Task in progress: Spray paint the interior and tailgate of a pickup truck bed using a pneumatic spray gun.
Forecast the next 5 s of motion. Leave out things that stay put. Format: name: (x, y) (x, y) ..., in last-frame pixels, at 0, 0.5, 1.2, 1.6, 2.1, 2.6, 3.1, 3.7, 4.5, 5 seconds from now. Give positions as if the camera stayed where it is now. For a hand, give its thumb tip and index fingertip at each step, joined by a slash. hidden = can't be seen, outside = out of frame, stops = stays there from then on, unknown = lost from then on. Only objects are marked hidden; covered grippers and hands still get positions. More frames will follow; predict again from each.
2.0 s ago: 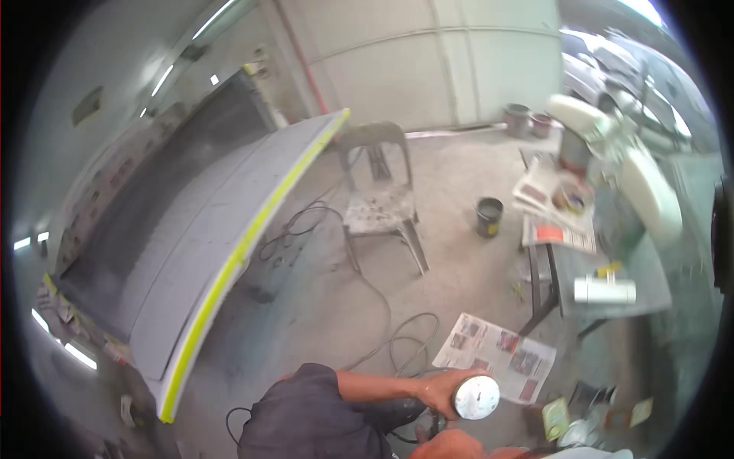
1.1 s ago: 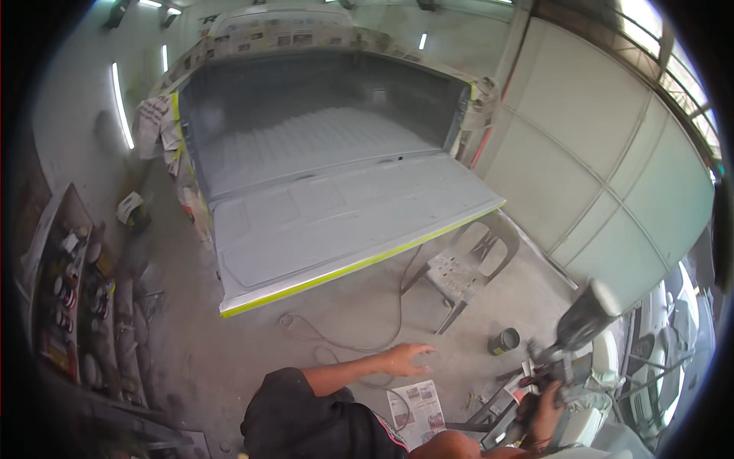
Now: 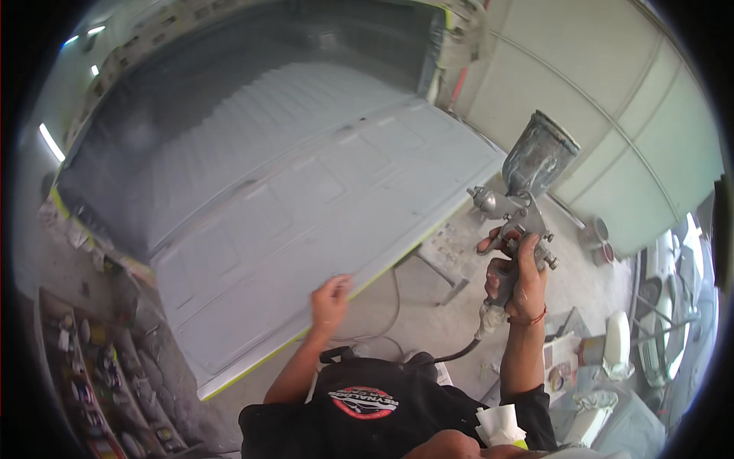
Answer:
metal spray gun with paint cup: (522, 207) (557, 180) (550, 173) (548, 171) (538, 167) (560, 144) (575, 66) outside (135, 13) (117, 84)
black air hose: (456, 355) (527, 288) (532, 273) (525, 268) (559, 250) (554, 238) (549, 228) (446, 3) (179, 31) (126, 71)
left hand: (349, 282)/(348, 277) (394, 250)/(377, 243) (415, 272)/(393, 264) (408, 278)/(386, 271) (445, 277)/(414, 271) (433, 317)/(400, 309) (493, 280)/(480, 300) (462, 133)/(427, 144) (188, 90)/(195, 102) (140, 80)/(144, 77)
right hand: (531, 232)/(496, 238) (564, 195)/(537, 202) (558, 185)/(536, 193) (558, 183)/(536, 188) (555, 176)/(531, 190) (586, 157)/(557, 173) (591, 76)/(564, 79) outside (134, 12)/(139, 19) (113, 78)/(118, 85)

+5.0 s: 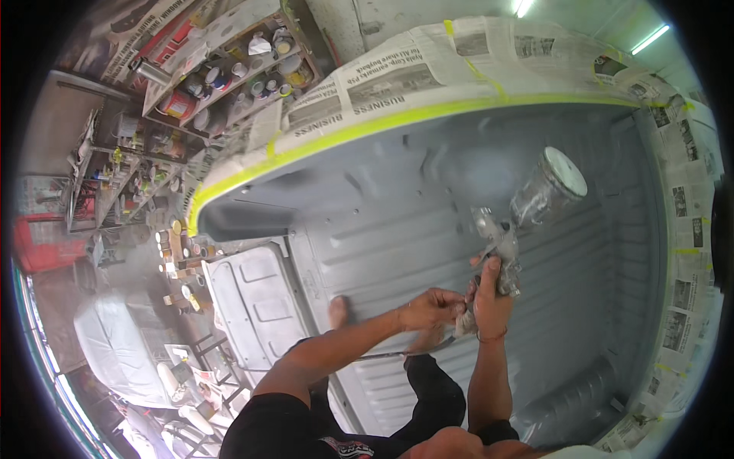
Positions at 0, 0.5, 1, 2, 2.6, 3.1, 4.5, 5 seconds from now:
metal spray gun with paint cup: (508, 233) (483, 199) (497, 210) (404, 183) (268, 198) (262, 205) (378, 168) (262, 189)
black air hose: (401, 353) (416, 315) (420, 322) (384, 327) (330, 322) (332, 327) (377, 315) (325, 313)
left hand: (461, 308)/(470, 310) (459, 253)/(467, 248) (467, 262)/(472, 260) (412, 252)/(423, 248) (319, 250)/(327, 241) (341, 287)/(336, 281) (345, 294)/(340, 289) (346, 297)/(341, 292)
right hand: (494, 256)/(480, 259) (469, 225)/(464, 224) (485, 233)/(474, 232) (384, 220)/(392, 219) (261, 236)/(277, 229) (260, 224)/(280, 230) (371, 185)/(383, 195) (260, 212)/(277, 209)

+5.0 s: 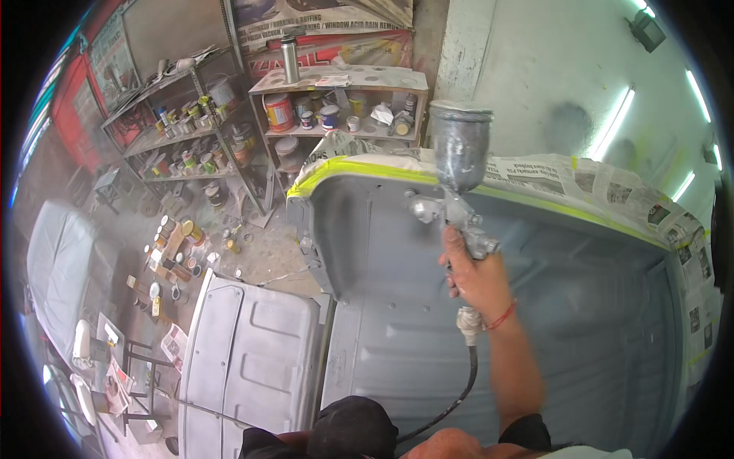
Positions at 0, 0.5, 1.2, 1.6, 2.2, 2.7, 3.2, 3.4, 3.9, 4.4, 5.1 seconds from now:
metal spray gun with paint cup: (456, 205) (468, 279) (586, 319) (508, 287) (447, 289) (571, 313) (512, 301) (475, 294) (410, 297) (554, 300) (539, 297)
black air hose: (456, 402) (454, 411) (483, 407) (478, 403) (457, 414) (475, 417) (473, 433) (462, 435) (448, 433) (476, 417) (476, 406)
left hand: (364, 405)/(357, 398) (354, 405)/(348, 396) (452, 427)/(470, 406) (442, 447)/(441, 442) (447, 456)/(453, 448) (486, 347)/(480, 345) (482, 365)/(483, 358) (456, 363)/(458, 355) (424, 361)/(426, 355) (449, 406)/(450, 381) (429, 439)/(433, 429)
right hand: (444, 229)/(441, 245) (454, 310)/(451, 315) (573, 319)/(562, 320) (495, 308)/(487, 316) (439, 315)/(437, 320) (553, 321)/(543, 325) (517, 328)/(506, 334) (480, 329)/(476, 332) (427, 330)/(422, 328) (539, 308)/(532, 313) (524, 311)/(517, 315)

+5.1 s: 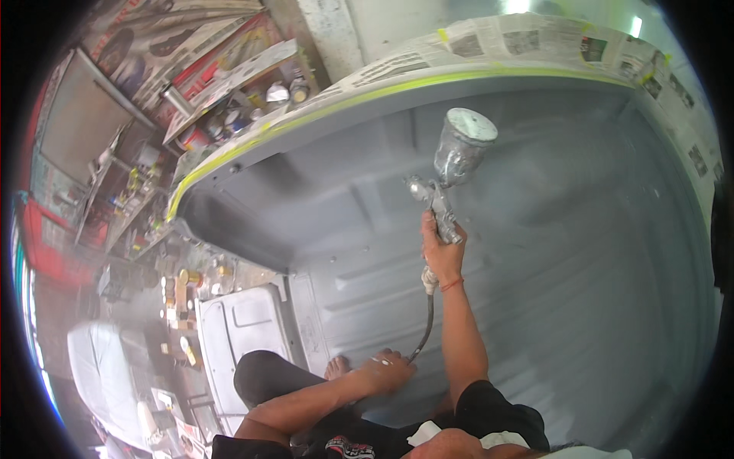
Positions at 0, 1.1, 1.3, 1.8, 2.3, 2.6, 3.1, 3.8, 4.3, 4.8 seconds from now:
metal spray gun with paint cup: (442, 193) (535, 189) (515, 179) (343, 233) (380, 218) (505, 211) (495, 223) (318, 268) (383, 242) (350, 266)
black air hose: (424, 337) (439, 326) (447, 333) (413, 364) (421, 366) (449, 336) (446, 341) (424, 350) (407, 356) (415, 349)
left hand: (400, 382)/(405, 370) (403, 384)/(414, 373) (406, 384)/(419, 371) (402, 393)/(414, 385) (405, 386)/(418, 379) (410, 385)/(426, 376) (415, 388)/(428, 379) (407, 390)/(414, 382) (408, 396)/(414, 388) (418, 398)/(429, 389)
right hand: (425, 216)/(425, 222) (505, 196)/(502, 203) (495, 193)/(493, 206) (340, 256)/(354, 263) (371, 247)/(377, 253) (487, 222)/(487, 226) (480, 238)/(478, 246) (323, 294)/(336, 297) (370, 271)/(380, 278) (352, 292)/(364, 292)

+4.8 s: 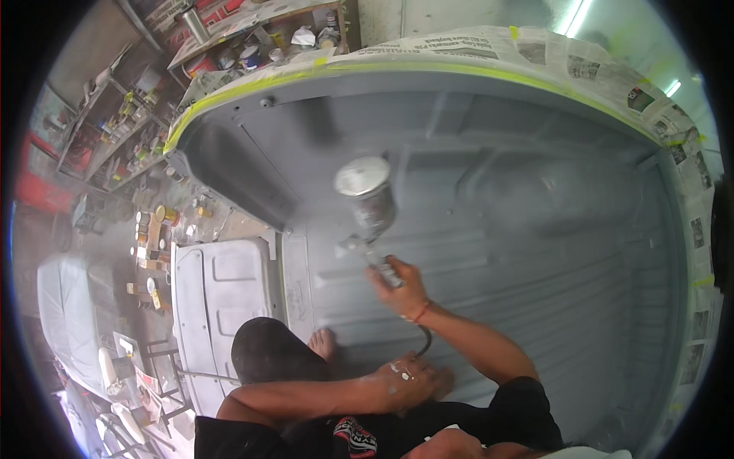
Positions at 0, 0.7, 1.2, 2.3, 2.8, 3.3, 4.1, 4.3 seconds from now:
metal spray gun with paint cup: (370, 241) (541, 230) (506, 235) (443, 227) (576, 248) (473, 233) (371, 242) (436, 241)
black air hose: (427, 341) (440, 348) (473, 358) (445, 365) (469, 342) (445, 365) (438, 366) (454, 369)
left hand: (421, 391)/(431, 382) (362, 385)/(351, 378) (405, 392)/(386, 402) (388, 397)/(371, 397) (391, 380)/(376, 378) (388, 396)/(374, 396) (382, 410)/(368, 408) (387, 406)/(374, 403)
right hand: (369, 270)/(380, 271) (521, 248)/(516, 251) (493, 257)/(490, 260) (431, 252)/(435, 258) (557, 250)/(555, 252) (460, 253)/(460, 257) (370, 269)/(377, 271) (427, 263)/(431, 267)

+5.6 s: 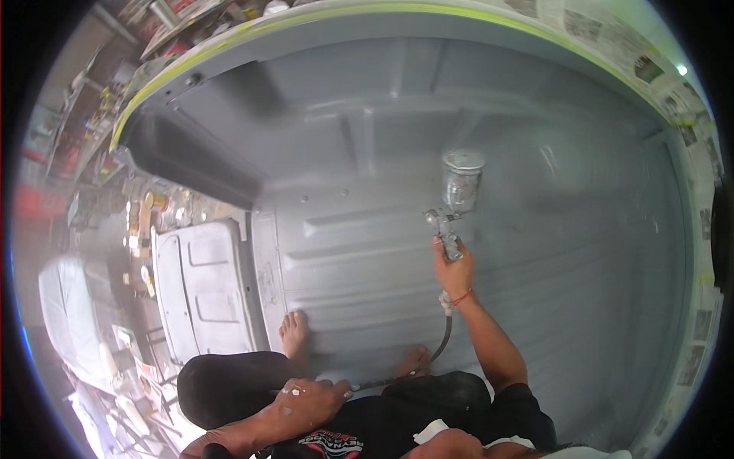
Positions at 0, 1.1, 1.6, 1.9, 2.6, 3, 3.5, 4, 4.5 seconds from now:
metal spray gun with paint cup: (448, 216) (409, 229) (559, 260) (516, 242) (411, 262) (466, 266) (538, 257) (415, 247) (480, 246)
black air hose: (422, 366) (437, 368) (444, 365) (436, 375) (375, 378) (394, 381) (418, 368) (331, 392) (355, 415)
left hand: (345, 397)/(336, 392) (349, 406)/(338, 398) (354, 385)/(345, 377) (355, 388)/(347, 380) (431, 248)/(421, 217) (455, 281)/(439, 202) (327, 389)/(311, 381) (405, 277)/(421, 254) (456, 288)/(478, 271)
right hand: (435, 239)/(443, 247) (398, 255)/(404, 261) (536, 263)/(531, 267) (500, 256)/(499, 261) (407, 312)/(410, 298) (453, 293)/(456, 286) (516, 266)/(515, 271) (391, 285)/(396, 285) (442, 294)/(444, 296)

